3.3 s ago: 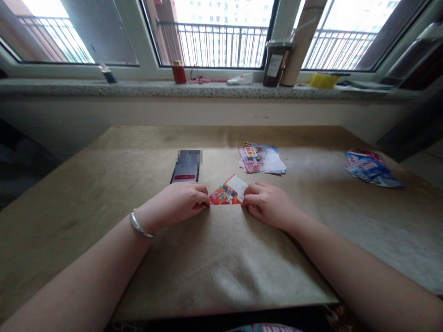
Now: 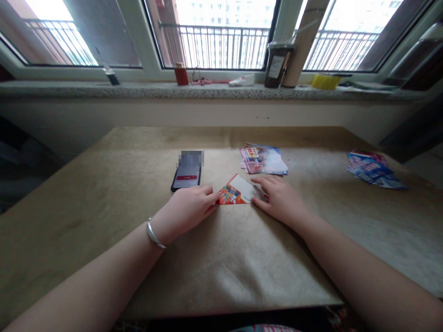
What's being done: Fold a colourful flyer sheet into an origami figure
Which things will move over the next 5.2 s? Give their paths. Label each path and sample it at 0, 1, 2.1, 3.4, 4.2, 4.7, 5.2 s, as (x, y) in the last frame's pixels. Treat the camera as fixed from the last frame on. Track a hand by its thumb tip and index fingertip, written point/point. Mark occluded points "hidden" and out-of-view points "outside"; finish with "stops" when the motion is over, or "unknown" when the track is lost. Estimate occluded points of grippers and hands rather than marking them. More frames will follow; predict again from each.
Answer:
colourful square flyer sheet: (236, 192) (243, 185) (243, 188) (239, 195) (238, 205) stops
left hand: (216, 204)/(216, 202) (214, 201)/(219, 187) (223, 207)/(227, 201) (225, 217)/(234, 203) (223, 231)/(228, 206) (220, 232)/(231, 203) (214, 212)/(228, 204)
right hand: (254, 198)/(251, 183) (263, 187)/(260, 186) (257, 191)/(254, 170) (259, 198)/(248, 190) (259, 207)/(246, 196) (265, 203)/(249, 194) (263, 209)/(246, 203)

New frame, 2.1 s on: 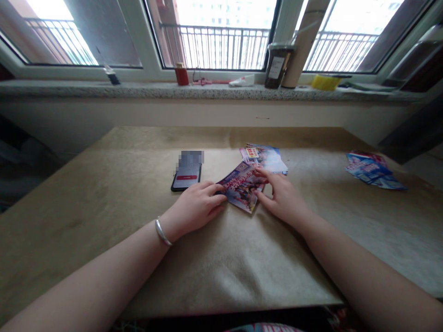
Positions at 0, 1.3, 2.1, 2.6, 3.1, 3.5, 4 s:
colourful square flyer sheet: (244, 187) (240, 194) (238, 205) (240, 204) (239, 201) (236, 190) (236, 186)
left hand: (223, 206)/(227, 201) (226, 216)/(235, 202) (223, 230)/(229, 206) (220, 231)/(231, 202) (215, 211)/(228, 203) (211, 200)/(214, 202) (217, 197)/(227, 197)
right hand: (257, 191)/(254, 170) (259, 197)/(249, 190) (259, 206)/(247, 195) (266, 202)/(250, 194) (263, 209)/(247, 202) (261, 198)/(254, 200) (255, 195)/(246, 190)

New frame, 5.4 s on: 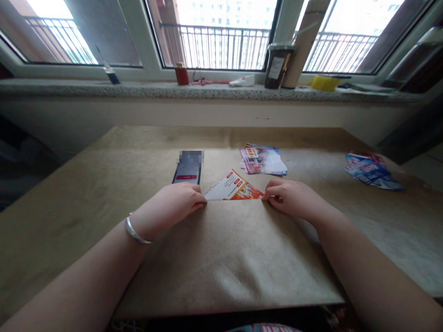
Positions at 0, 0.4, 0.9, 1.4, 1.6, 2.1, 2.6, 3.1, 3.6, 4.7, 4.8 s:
left hand: (201, 203)/(204, 208) (198, 204)/(197, 209) (203, 198)/(207, 191) (205, 194)/(213, 184) (209, 192)/(211, 192) (214, 200)/(223, 200) (223, 217)/(231, 208) (219, 214)/(228, 213) (228, 226)/(225, 215) (220, 203)/(216, 205) (220, 203)/(216, 205)
right hand: (272, 198)/(265, 203) (278, 198)/(271, 203) (260, 195)/(253, 183) (261, 194)/(252, 189) (260, 195)/(254, 195) (256, 203)/(252, 207) (256, 210)/(251, 215) (255, 205)/(249, 208) (251, 207)/(243, 208) (245, 205)/(236, 206) (244, 206)/(236, 206)

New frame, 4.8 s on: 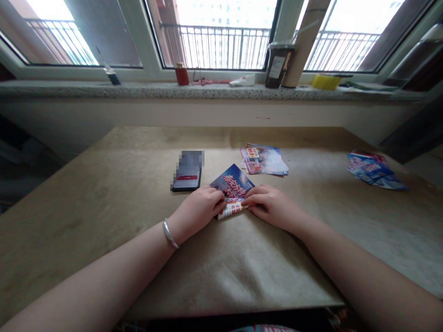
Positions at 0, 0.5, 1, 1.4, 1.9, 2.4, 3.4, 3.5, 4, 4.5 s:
left hand: (226, 204)/(222, 206) (224, 203)/(229, 206) (227, 208)/(229, 205) (227, 209)/(228, 205) (226, 210)/(232, 200) (226, 210)/(230, 202) (226, 207)/(230, 198) (227, 207)/(230, 199) (234, 215)/(237, 199) (238, 224)/(238, 199)
right hand: (250, 207)/(242, 207) (250, 205)/(243, 206) (251, 204)/(247, 205) (250, 203)/(246, 204) (253, 201)/(248, 202) (252, 200)/(246, 200) (252, 201)/(247, 202) (252, 202)/(247, 202) (255, 200)/(250, 202) (257, 200)/(251, 203)

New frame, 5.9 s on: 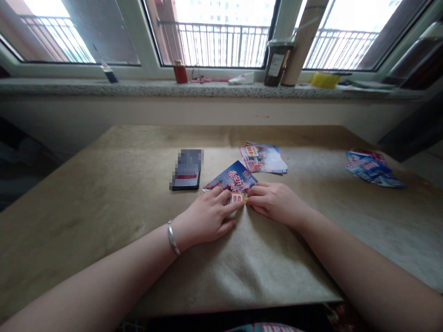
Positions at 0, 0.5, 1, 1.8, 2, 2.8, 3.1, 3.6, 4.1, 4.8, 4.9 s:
right hand: (251, 204)/(249, 207) (257, 200)/(254, 205) (262, 199)/(259, 204) (272, 198)/(269, 202) (276, 197)/(273, 202) (277, 197)/(274, 200) (270, 195)/(274, 196) (274, 195)/(275, 197) (258, 205)/(252, 208) (251, 204)/(244, 208) (250, 204)/(244, 207)

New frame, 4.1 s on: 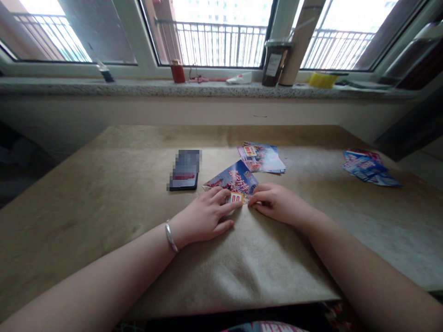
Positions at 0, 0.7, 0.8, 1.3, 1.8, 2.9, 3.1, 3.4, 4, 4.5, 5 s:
colourful square flyer sheet: (235, 184) (236, 184) (236, 184) (236, 184) (237, 185) (237, 186) (238, 186) (237, 186) (237, 186) (239, 186) (243, 189)
left hand: (233, 223)/(242, 204) (232, 217)/(243, 203) (231, 215)/(243, 203) (233, 208)/(240, 204) (234, 206)/(232, 206) (225, 209)/(225, 211) (225, 210)/(224, 212) (220, 209)/(222, 213) (218, 209)/(218, 214) (223, 214)/(226, 210) (230, 221)/(236, 204)
right hand: (257, 205)/(251, 208) (249, 204)/(243, 207) (249, 204)/(243, 207) (249, 204)/(245, 207) (249, 204)/(244, 208) (252, 204)/(245, 208) (252, 205)/(245, 208) (253, 205)/(247, 208) (253, 205)/(248, 208) (261, 201)/(257, 204) (262, 192)/(254, 188)

